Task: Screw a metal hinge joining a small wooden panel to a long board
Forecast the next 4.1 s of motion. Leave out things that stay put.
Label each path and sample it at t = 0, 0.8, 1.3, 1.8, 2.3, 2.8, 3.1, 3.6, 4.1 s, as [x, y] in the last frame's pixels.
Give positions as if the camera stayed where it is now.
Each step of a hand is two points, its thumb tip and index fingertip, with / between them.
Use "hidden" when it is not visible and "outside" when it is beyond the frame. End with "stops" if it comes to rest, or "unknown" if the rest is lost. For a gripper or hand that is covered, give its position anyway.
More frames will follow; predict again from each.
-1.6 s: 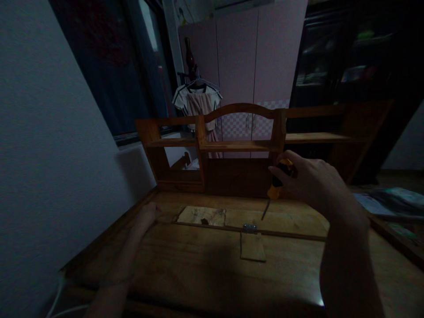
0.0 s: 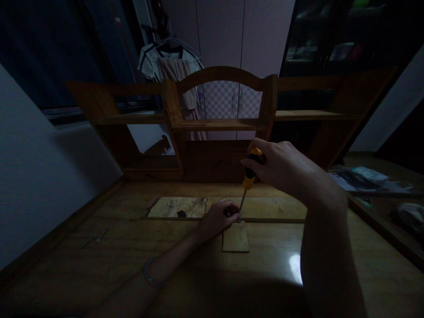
yellow and black screwdriver: [249, 179] [245, 184] [241, 186] [240, 187] [240, 186] [242, 185] [242, 185] [242, 187] [244, 187]
left hand: [238, 214]/[239, 211] [239, 216]/[240, 212] [242, 220]/[242, 211] stops
right hand: [248, 160]/[251, 156] [241, 167]/[241, 164] [238, 168]/[240, 166] [233, 167]/[239, 164] [233, 170]/[239, 162] [238, 172]/[236, 161] [234, 170]/[240, 163] [238, 176]/[239, 165] [240, 176]/[238, 163]

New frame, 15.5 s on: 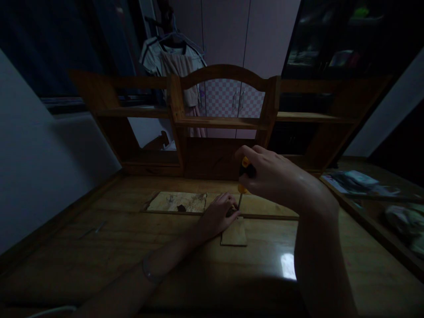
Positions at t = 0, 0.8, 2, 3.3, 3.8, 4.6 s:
right hand: [246, 174]/[237, 161] [243, 170]/[245, 158] [247, 166]/[242, 160] [252, 171]/[245, 163] [250, 170]/[243, 164] [250, 173]/[243, 159]

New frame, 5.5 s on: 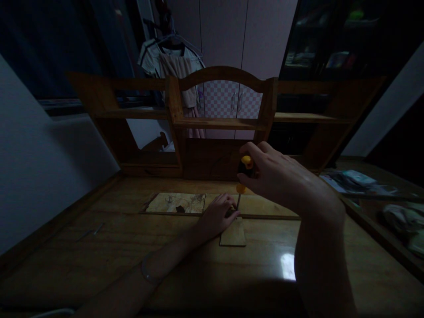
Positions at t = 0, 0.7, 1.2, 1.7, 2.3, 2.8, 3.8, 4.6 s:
right hand: [244, 174]/[244, 159] [247, 174]/[244, 161] [240, 176]/[246, 162] [243, 171]/[247, 165] [244, 175]/[248, 167] [245, 176]/[240, 166] [244, 175]/[248, 168] [244, 164]/[250, 156]

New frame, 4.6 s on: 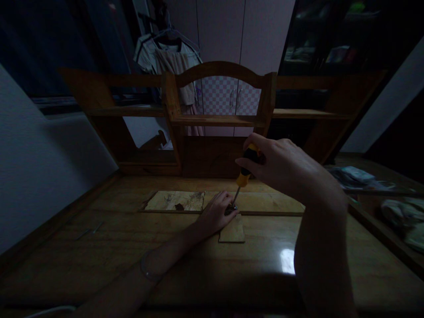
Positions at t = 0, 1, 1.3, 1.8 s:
yellow and black screwdriver: [244, 175] [256, 166] [258, 165] [261, 160]
right hand: [242, 160]/[247, 152] [258, 147]/[262, 139] [259, 145]/[263, 134] [264, 139]/[268, 124]

